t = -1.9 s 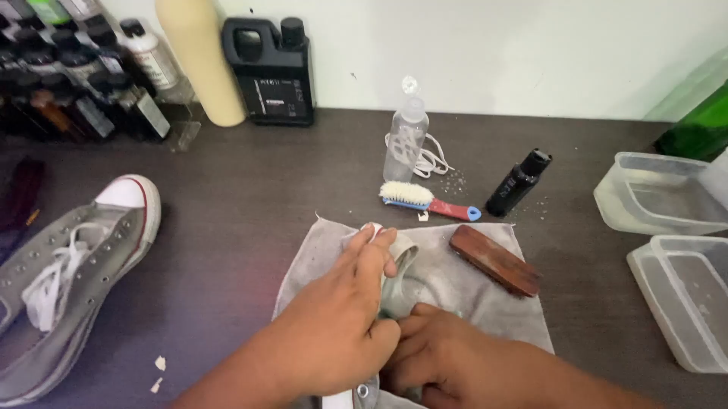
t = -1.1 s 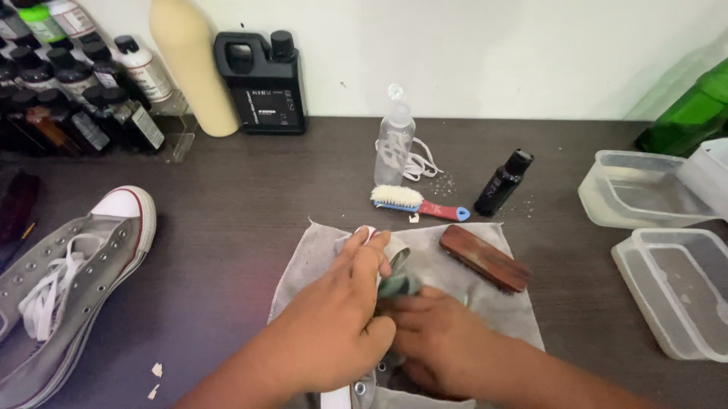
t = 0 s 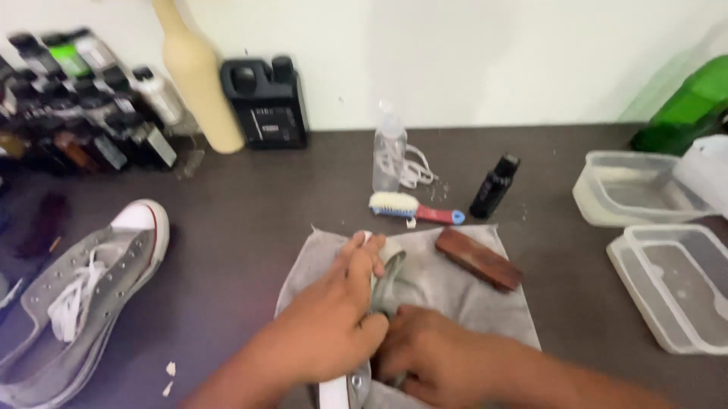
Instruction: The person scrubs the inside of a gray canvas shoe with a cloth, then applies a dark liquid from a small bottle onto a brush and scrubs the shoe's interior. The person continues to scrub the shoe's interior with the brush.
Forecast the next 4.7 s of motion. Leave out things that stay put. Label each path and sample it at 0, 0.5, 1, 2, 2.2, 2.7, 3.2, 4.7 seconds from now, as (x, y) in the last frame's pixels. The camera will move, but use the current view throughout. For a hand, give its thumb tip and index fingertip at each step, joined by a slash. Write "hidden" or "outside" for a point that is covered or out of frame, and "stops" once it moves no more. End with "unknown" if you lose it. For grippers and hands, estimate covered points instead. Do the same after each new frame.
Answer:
green cloth: (387, 316) (400, 276) (408, 319) (398, 293) (403, 278) (414, 324) (401, 277) (499, 293)
left hand: (369, 316)/(379, 253) (370, 317)/(382, 261) (368, 315)/(380, 260) (367, 318)/(379, 286) (365, 317)/(381, 285) (364, 318)/(377, 282) (367, 321)/(382, 287) (365, 317)/(376, 284)
right hand: (399, 386)/(390, 389) (398, 345)/(383, 327) (429, 321)/(399, 312) (411, 314)/(385, 288) (398, 344)/(383, 322) (409, 332)/(397, 329) (398, 352)/(387, 338) (526, 288)/(475, 293)

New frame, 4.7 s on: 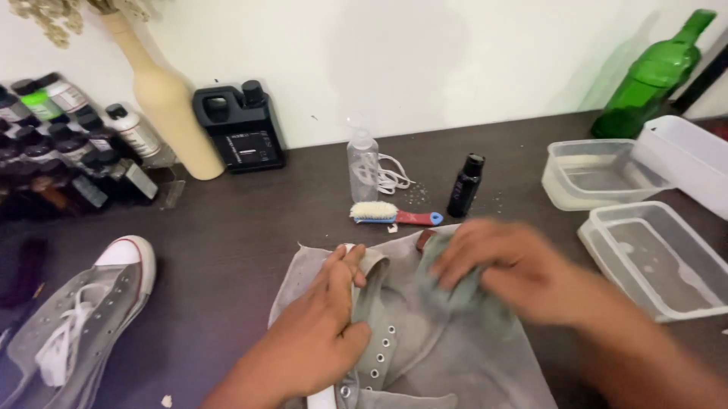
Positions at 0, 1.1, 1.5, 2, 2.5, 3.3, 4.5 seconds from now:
gray canvas shoe without laces: (359, 347) (362, 351) (366, 365) (359, 368) (356, 354) (313, 298) (341, 250)
green cloth: (461, 286) (535, 273) stops
wooden shoe brush: (430, 241) (430, 241) (430, 241) (430, 241) (430, 241) (430, 241) (453, 252)
left hand: (351, 325)/(360, 292) (345, 321)/(360, 294) (341, 331)/(361, 302) (338, 339)/(400, 344) (325, 364)/(336, 334) (238, 248)/(251, 203) (340, 215)/(354, 224)
right hand: (486, 279)/(447, 289) (440, 332)/(420, 314) (413, 312)/(406, 268) (425, 302)/(445, 312) (426, 298)/(449, 313) (414, 303)/(441, 329) (457, 277)/(458, 235)

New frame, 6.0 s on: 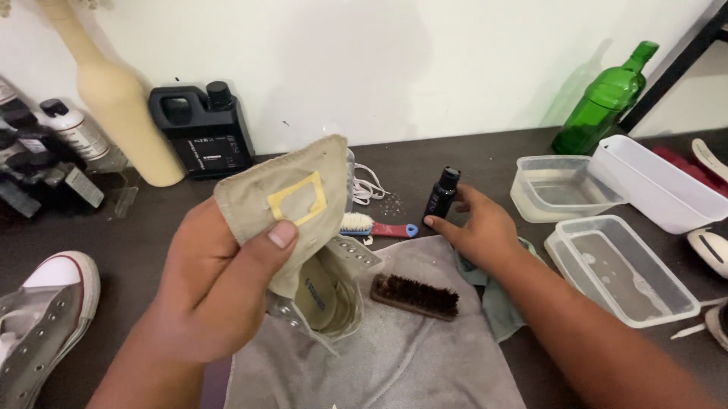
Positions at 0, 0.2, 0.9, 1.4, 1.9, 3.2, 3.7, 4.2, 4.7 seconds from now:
gray canvas shoe without laces: (307, 273) (312, 279) (307, 278) (311, 264) (289, 257) (313, 256) (318, 256) (321, 255) (315, 259)
small black bottle: (440, 198) (440, 201) (456, 246) (473, 265) (476, 259) (479, 257) stops
left hand: (285, 225)/(320, 175) (295, 231)/(299, 260) (285, 228)/(315, 223) (286, 233)/(302, 186) (229, 236)/(228, 209) (268, 219)/(267, 169) (273, 221)/(276, 165) (279, 221)/(282, 166) (273, 221)/(274, 166)
right hand: (428, 221)/(450, 191) (434, 215)/(447, 196) (456, 263)/(449, 224) (485, 262)/(474, 244) (491, 255)/(475, 244) (494, 252)/(476, 244) (500, 250)/(477, 243) stops

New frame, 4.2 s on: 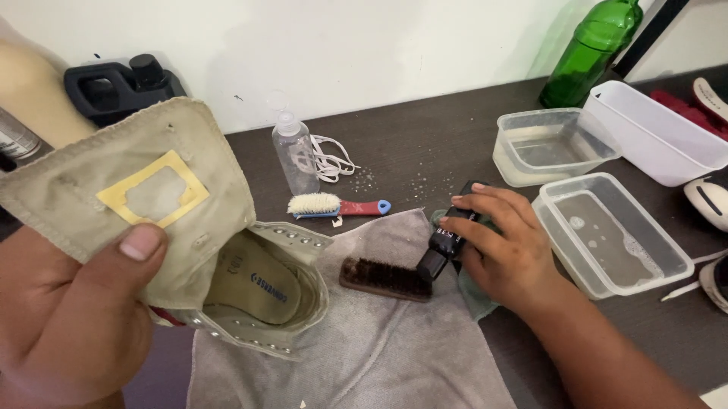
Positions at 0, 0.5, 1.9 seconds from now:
gray canvas shoe without laces: (224, 268) (222, 271) (208, 300)
small black bottle: (450, 235) (450, 234) (423, 177)
left hand: (146, 236)/(160, 159) (144, 234)/(153, 159) (157, 239)/(206, 206)
right hand: (477, 226)/(445, 222) (476, 227)/(447, 219) (408, 231)/(433, 219)

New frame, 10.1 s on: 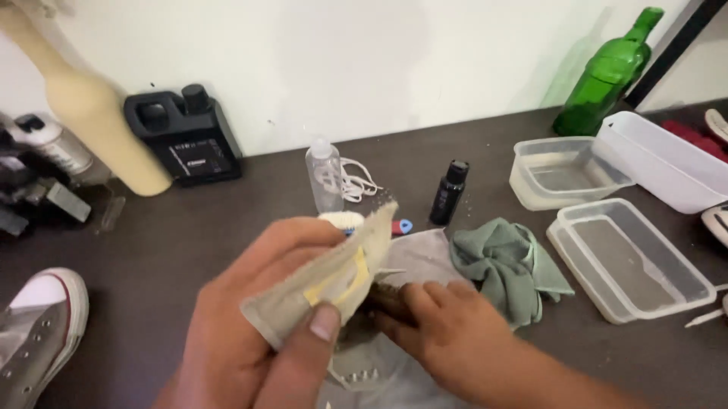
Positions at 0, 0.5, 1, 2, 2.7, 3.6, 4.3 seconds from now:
gray canvas shoe without laces: (344, 318) (347, 332) (368, 337) (378, 335) (366, 309) (364, 297) (392, 318)
wooden shoe brush: (389, 302) (377, 333) (390, 322) (417, 299) (395, 307) (383, 315) (402, 321)
left hand: (328, 304)/(361, 274) (338, 318)/(371, 283) (378, 343)/(404, 297) (383, 338)/(406, 300) (369, 315)/(386, 282) (362, 297)/(380, 267) (393, 320)/(411, 287)
right hand: (391, 330)/(373, 314) (383, 354)/(362, 336) (395, 332)/(409, 325) (397, 321)/(387, 311) (393, 318)/(371, 306) (391, 341)/(367, 312) (392, 332)/(379, 339)

